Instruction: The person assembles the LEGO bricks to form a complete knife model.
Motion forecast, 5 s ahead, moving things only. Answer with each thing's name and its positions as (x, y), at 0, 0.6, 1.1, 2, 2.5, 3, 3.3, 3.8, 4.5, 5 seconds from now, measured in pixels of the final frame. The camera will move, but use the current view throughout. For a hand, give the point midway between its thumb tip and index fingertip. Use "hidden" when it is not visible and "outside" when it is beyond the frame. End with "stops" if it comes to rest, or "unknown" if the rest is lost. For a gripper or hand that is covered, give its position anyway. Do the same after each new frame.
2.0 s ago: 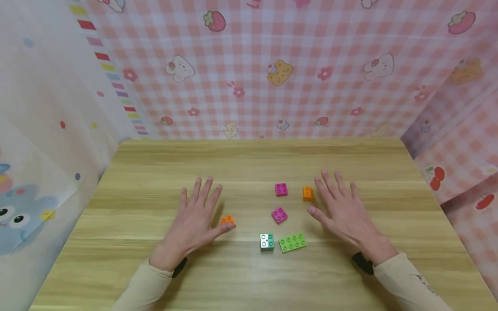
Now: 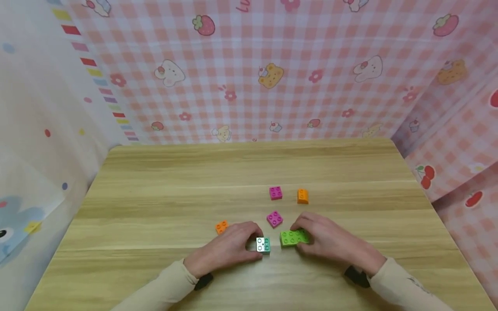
lime green rectangular plate: (294, 238) (297, 227) (292, 227) (271, 235) (269, 236) stops
left hand: (260, 243) (265, 240) (266, 236) (255, 230) (257, 233) (258, 235) stops
right hand: (291, 235) (294, 227) (288, 227) (268, 232) (267, 235) (266, 235) (265, 236) (266, 233) (272, 215) (271, 217)

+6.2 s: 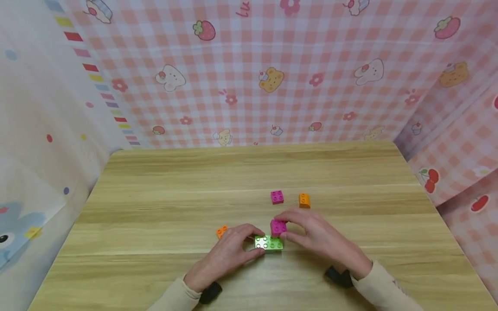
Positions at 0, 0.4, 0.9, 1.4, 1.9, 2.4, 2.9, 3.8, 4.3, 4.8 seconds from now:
magenta square brick: (278, 227) (274, 234) (271, 240) (269, 241) (269, 240) (264, 238) stops
magenta square brick: (277, 197) (277, 197) (277, 197) (277, 197) (277, 197) (277, 197) (277, 197) (278, 199) (280, 202) (278, 208)
right hand: (275, 225) (271, 232) (267, 238) (264, 239) (265, 238) (275, 208) (273, 197) (276, 197) (278, 201) (275, 207)

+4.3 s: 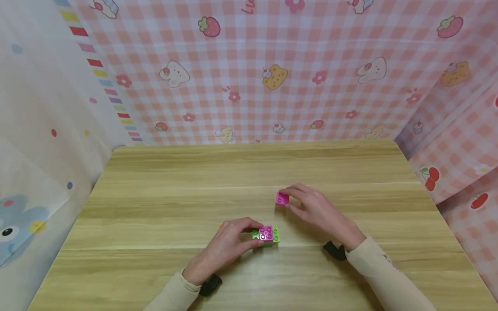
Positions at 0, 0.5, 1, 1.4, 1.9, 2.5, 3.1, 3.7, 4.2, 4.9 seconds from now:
magenta square brick: (282, 199) (281, 205) (277, 212) (272, 220) (269, 227) stops
right hand: (280, 198) (278, 204) (275, 211) (271, 217) (267, 225) (266, 229) (265, 231) (264, 232) (263, 232) (283, 207)

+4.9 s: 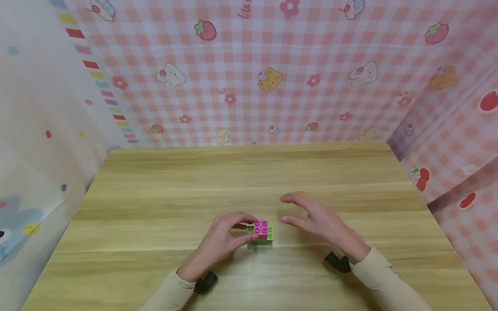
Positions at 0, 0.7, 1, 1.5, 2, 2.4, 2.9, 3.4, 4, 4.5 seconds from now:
orange square brick: hidden hidden (221, 229) (221, 229) (220, 228) (229, 219) (244, 216) (251, 217) (258, 219) (261, 221)
left hand: (258, 226) (253, 221) (237, 217) (226, 223) (223, 226) (232, 217) (246, 215) (252, 216) (260, 218) (263, 220)
right hand: (278, 208) (288, 202) (277, 211) (263, 223) (259, 227) stops

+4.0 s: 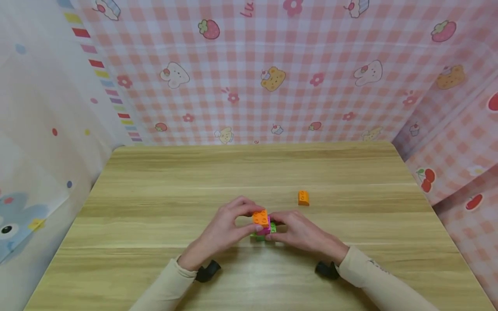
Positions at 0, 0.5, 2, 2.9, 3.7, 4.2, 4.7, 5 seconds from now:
right hand: (261, 227) (261, 226) (261, 227) (283, 206) (297, 194) stops

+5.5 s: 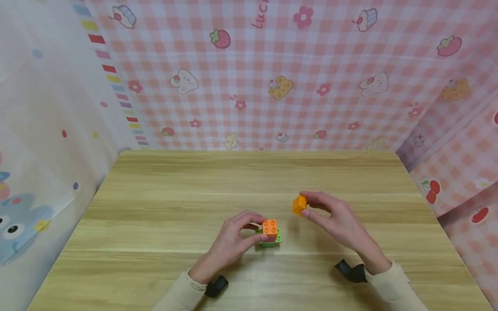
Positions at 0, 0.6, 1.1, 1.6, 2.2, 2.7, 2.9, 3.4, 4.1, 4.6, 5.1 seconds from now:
yellow-orange curved brick: (300, 205) (291, 209) (281, 215) (275, 219) (271, 223) stops
right hand: (297, 201) (290, 205) (279, 211) (274, 215) (269, 219) (268, 221) (268, 222) (268, 223) (267, 223) (273, 221) (269, 223)

